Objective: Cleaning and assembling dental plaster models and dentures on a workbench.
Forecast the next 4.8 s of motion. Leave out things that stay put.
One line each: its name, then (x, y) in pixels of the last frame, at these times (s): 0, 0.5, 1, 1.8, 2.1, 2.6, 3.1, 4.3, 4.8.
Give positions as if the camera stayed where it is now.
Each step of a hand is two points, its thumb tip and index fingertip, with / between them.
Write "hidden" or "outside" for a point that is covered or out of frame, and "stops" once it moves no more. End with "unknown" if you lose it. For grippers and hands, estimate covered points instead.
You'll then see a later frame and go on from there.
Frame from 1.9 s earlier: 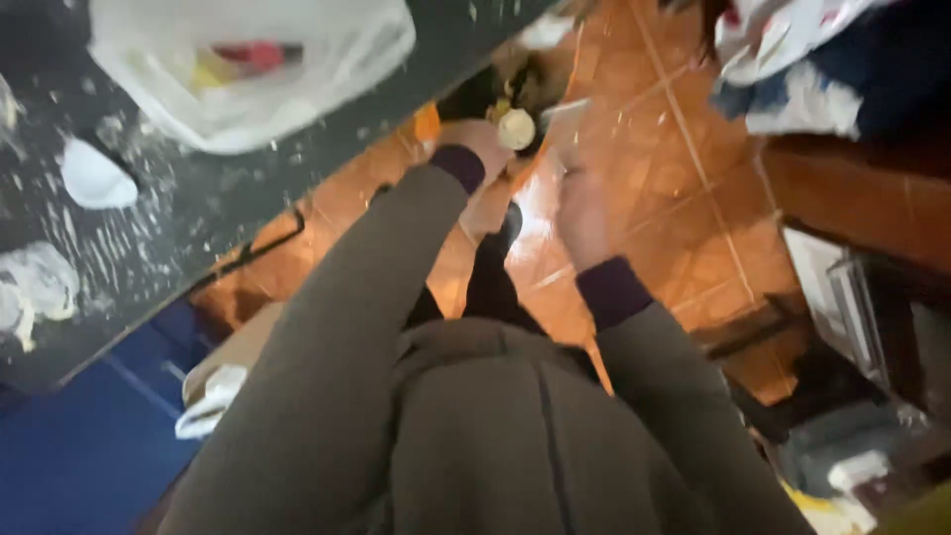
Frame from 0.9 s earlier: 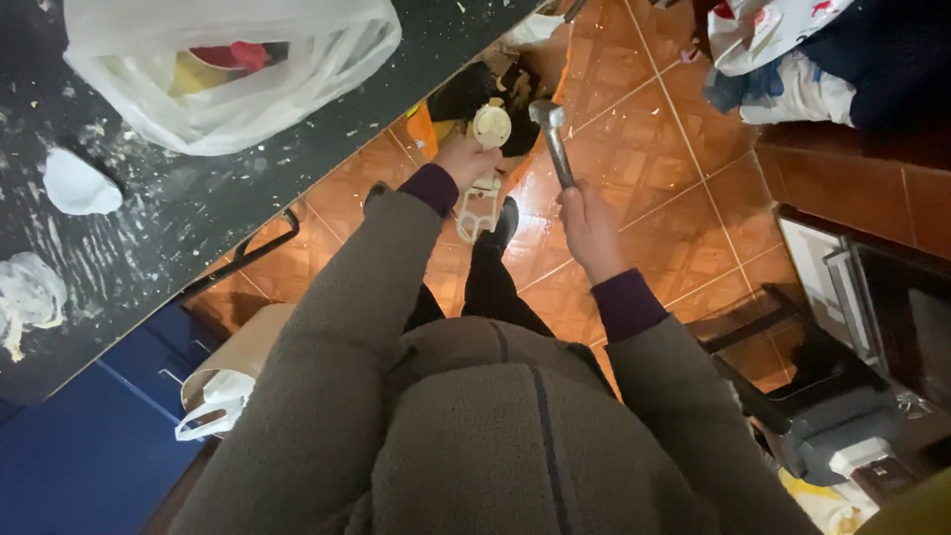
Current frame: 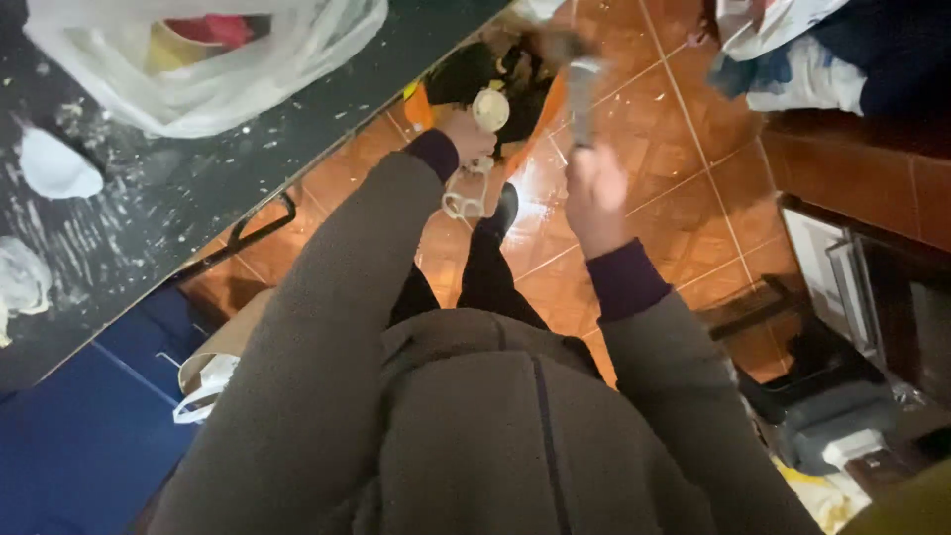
metal hammer: (581, 107) (537, 137) (532, 147) (601, 100) (616, 76) (600, 119) (536, 152) (592, 107) (551, 125)
white plastic dental articulator: (475, 158) (477, 166) (482, 178) (514, 156) (496, 173) (493, 135) (494, 138) (490, 115) (488, 130)
left hand: (485, 160)/(478, 159) (496, 151)/(480, 158) (503, 154)/(488, 156) (506, 168)/(492, 160) (524, 174)/(529, 177) (502, 137)/(482, 134) (492, 138)/(484, 136) (495, 131)/(478, 124) (484, 127)/(470, 121)
right hand: (561, 170)/(562, 182) (559, 167)/(559, 177) (553, 168)/(558, 180) (542, 150)/(561, 145) (553, 152)/(574, 137) (582, 172)/(573, 179) (559, 174)/(553, 185) (561, 166)/(553, 187) (556, 178)/(550, 188)

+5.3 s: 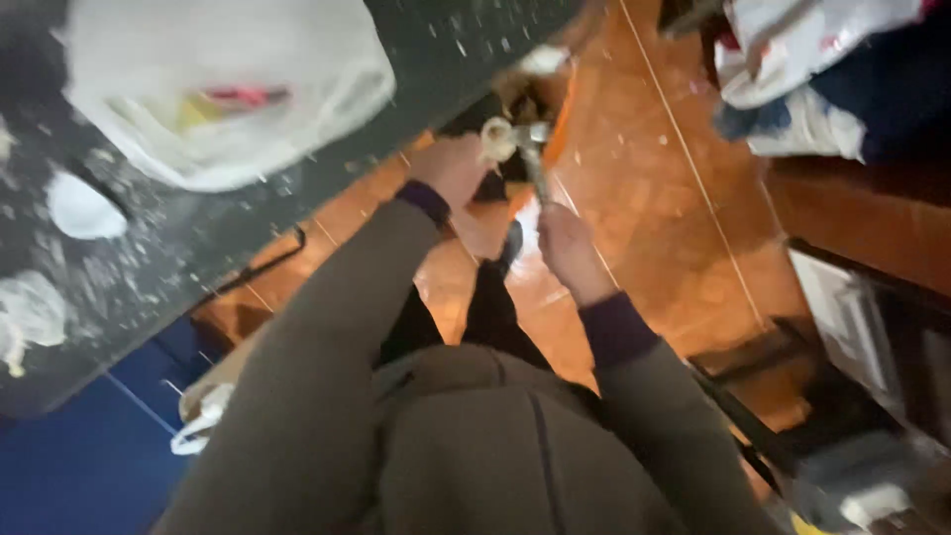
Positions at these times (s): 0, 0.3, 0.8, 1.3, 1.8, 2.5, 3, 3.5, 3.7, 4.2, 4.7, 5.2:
metal hammer: (536, 174) (572, 155) (553, 190) (576, 140) (529, 184) (566, 167) (532, 183) (634, 171) (633, 177) (593, 162) outside (485, 93)
white plastic dental articulator: (487, 155) (487, 153) (489, 163) (477, 161) (492, 148) (491, 167) (484, 159) (476, 166) (468, 160) (398, 276) (209, 365) (44, 328)
left hand: (490, 157)/(475, 152) (492, 165)/(474, 158) (486, 165)/(466, 160) (489, 171)/(480, 168) (485, 159)/(472, 160) (499, 177)/(482, 164) (491, 167)/(471, 163) (483, 167)/(458, 160) (484, 172)/(469, 164) (353, 241)/(410, 245) (145, 376)/(176, 346) outside
right hand: (550, 206)/(551, 220) (569, 197)/(554, 224) (564, 203)/(557, 228) (571, 190)/(572, 203) (558, 220)/(559, 235) (563, 215)/(562, 232) (555, 217)/(561, 222) (613, 206)/(600, 231) (617, 212)/(605, 238) (596, 206)/(600, 191) outside outside/(4, 383)

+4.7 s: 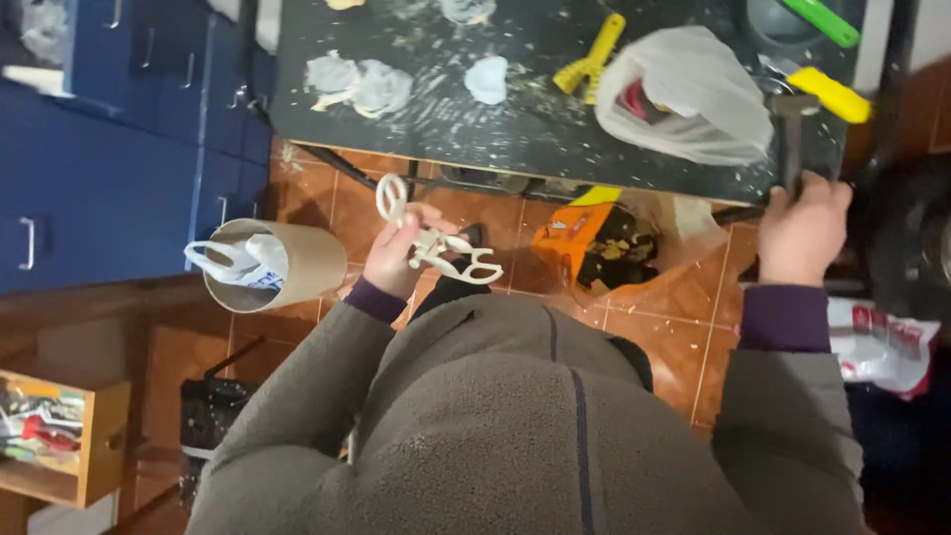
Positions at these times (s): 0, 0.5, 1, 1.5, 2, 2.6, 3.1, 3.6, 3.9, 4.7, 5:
metal hammer: (792, 152) (825, 269) stops
white plastic dental articulator: (431, 242) (384, 141) (411, 105) (419, 109) (420, 104) (412, 82) stops
translucent white plastic bag: (684, 98) (684, 98) (684, 98) (684, 98) (711, 178) (720, 156) (724, 141) (724, 141) (721, 136) (663, 145) (673, 145)
yellow plaster teeth model: hidden hidden hidden hidden hidden hidden (725, 152) (825, 194) (725, 255) (644, 227) (669, 223)
pink denture: (635, 100) (635, 100) (635, 100) (635, 100) (635, 100) hidden hidden hidden hidden hidden (647, 161)
left hand: (413, 216)/(438, 215) (355, 96)/(358, 100) (403, 46)/(397, 37) (404, 79)/(397, 23) (420, 83)/outside (507, 224)/(524, 178) (521, 238)/(532, 214) (674, 208)/(675, 207) (678, 139)/(686, 132) (627, 165)/(643, 133) (638, 170)/(640, 148)
right hand: (779, 198)/(802, 183) (539, 185)/(538, 190) (78, 173)/(180, 254) (647, 183)/(647, 184) (706, 177)/(715, 158) (692, 152)/(706, 140) (738, 150)/(734, 125) (816, 212)/(845, 186) (719, 270)/(741, 251) (647, 237)/(660, 211) (671, 239)/(676, 214)

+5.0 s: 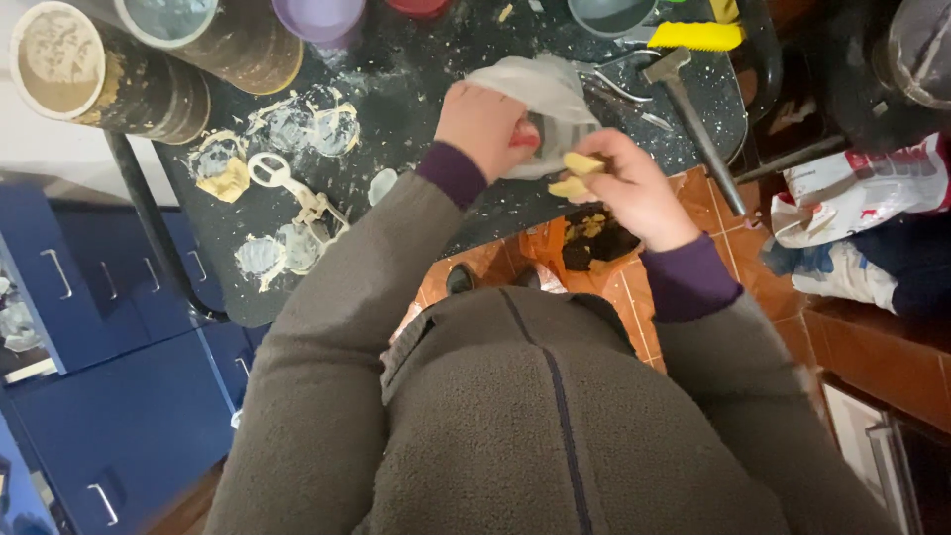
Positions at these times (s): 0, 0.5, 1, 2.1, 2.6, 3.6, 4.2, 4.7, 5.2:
translucent white plastic bag: (535, 113) (526, 89) stops
yellow plaster teeth model: (575, 174) (489, 211) (275, 236) (331, 240) (315, 212) (335, 222) (333, 233) (334, 253) (303, 269)
pink denture: (523, 138) (415, 169) (378, 176) (420, 190) (411, 156) (422, 176) (425, 193) (413, 208) (422, 210)
left hand: (524, 147)/(514, 130) (351, 170)/(377, 165) (287, 217)/(298, 189) (334, 268)/(306, 198) (288, 197)/(302, 164) (309, 220)/(311, 187) (310, 242)/(301, 206) (290, 261)/(276, 234) (304, 257)/(307, 227)
right hand: (586, 185)/(576, 162) (513, 171)/(493, 171) (301, 260)/(212, 150) (345, 277)/(363, 210) (315, 245)/(320, 189) (342, 261)/(325, 209) (341, 266)/(327, 238) (344, 278)/(327, 268) (308, 299)/(295, 282)

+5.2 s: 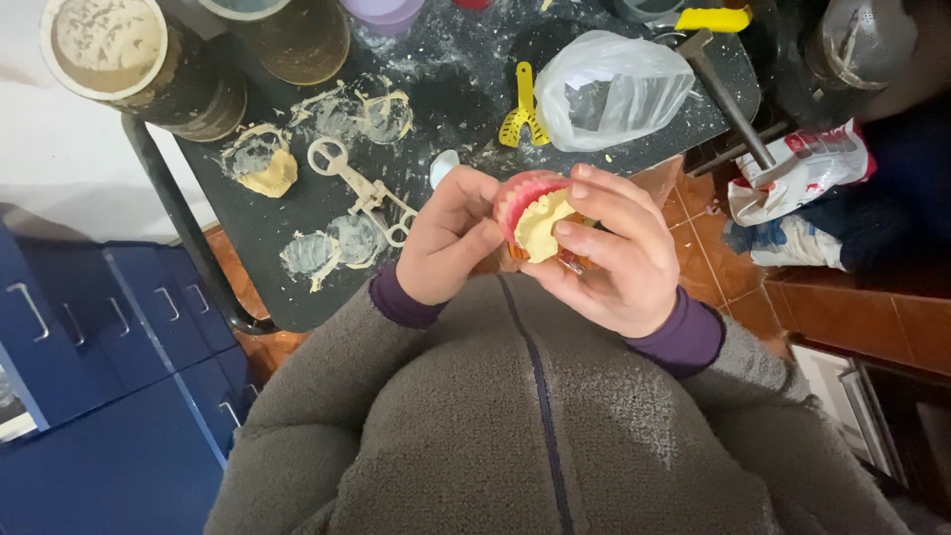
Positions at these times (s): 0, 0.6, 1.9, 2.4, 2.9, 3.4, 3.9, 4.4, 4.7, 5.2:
yellow plaster teeth model: (544, 224) (545, 225) (539, 206) (538, 201) (536, 204) (536, 212) (569, 234) (573, 245) (571, 248) (559, 205)
pink denture: (528, 199) (529, 198) (510, 203) (508, 201) (507, 210) (507, 205) (498, 182) (506, 186) (512, 188) (532, 185)
left hand: (496, 228)/(499, 199) (504, 233)/(496, 205) (491, 209)/(497, 192) (493, 199)/(499, 186) (500, 197)/(487, 189) (495, 211)/(495, 190) (459, 185)/(482, 165) (453, 205)/(488, 159) (464, 190)/(495, 160) (500, 203)/(510, 179)
right hand: (525, 261)/(564, 228) (523, 268)/(564, 227) (524, 253)/(560, 204) (530, 243)/(563, 186) (547, 223)/(546, 171) (537, 244)/(556, 186) (539, 284)/(595, 210) (543, 293)/(613, 231) (544, 296)/(613, 229) (536, 246)/(598, 197)

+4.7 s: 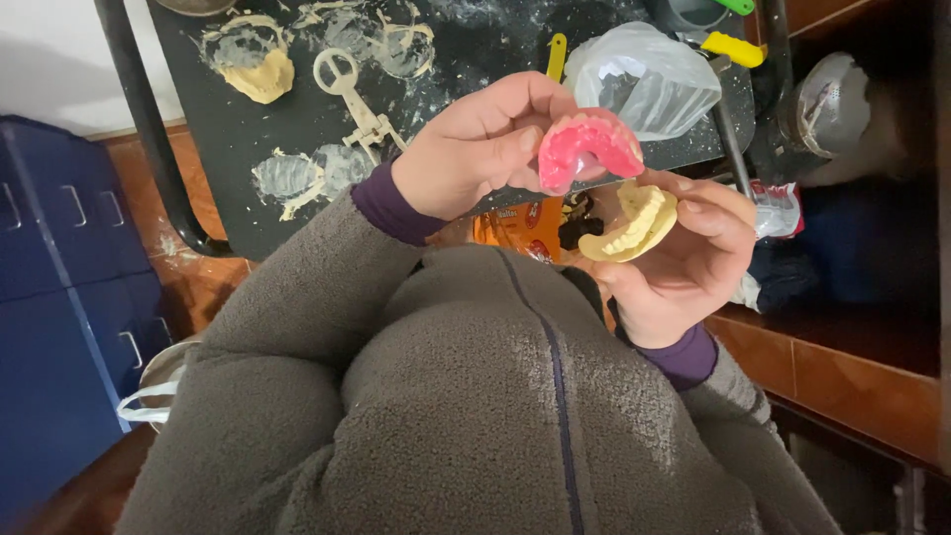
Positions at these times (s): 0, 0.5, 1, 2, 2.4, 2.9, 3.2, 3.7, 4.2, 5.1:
yellow plaster teeth model: (636, 224) (630, 178) (627, 171) (608, 217) (597, 219) (598, 230) (601, 236) (605, 242) (614, 238) (629, 229)
pink denture: (587, 147) (605, 151) (605, 147) (602, 182) (592, 182) (607, 193) (611, 201) (596, 196) (602, 202) (623, 198)
left hand: (540, 134)/(573, 114) (564, 161)/(584, 138) (572, 168)/(582, 142) (557, 207)/(569, 185) (549, 202)/(556, 183) (561, 210)/(574, 186) (565, 220)/(577, 196) (547, 209)/(559, 190) (550, 211)/(565, 188) (578, 215)/(582, 190)
right hand: (591, 268)/(688, 214) (590, 216)/(676, 178) (585, 213)/(664, 173) (561, 248)/(638, 229) (565, 244)/(605, 245) (568, 252)/(608, 255) (572, 256)/(614, 263) (576, 264)/(620, 278) (577, 262)/(630, 267) (575, 261)/(638, 259)

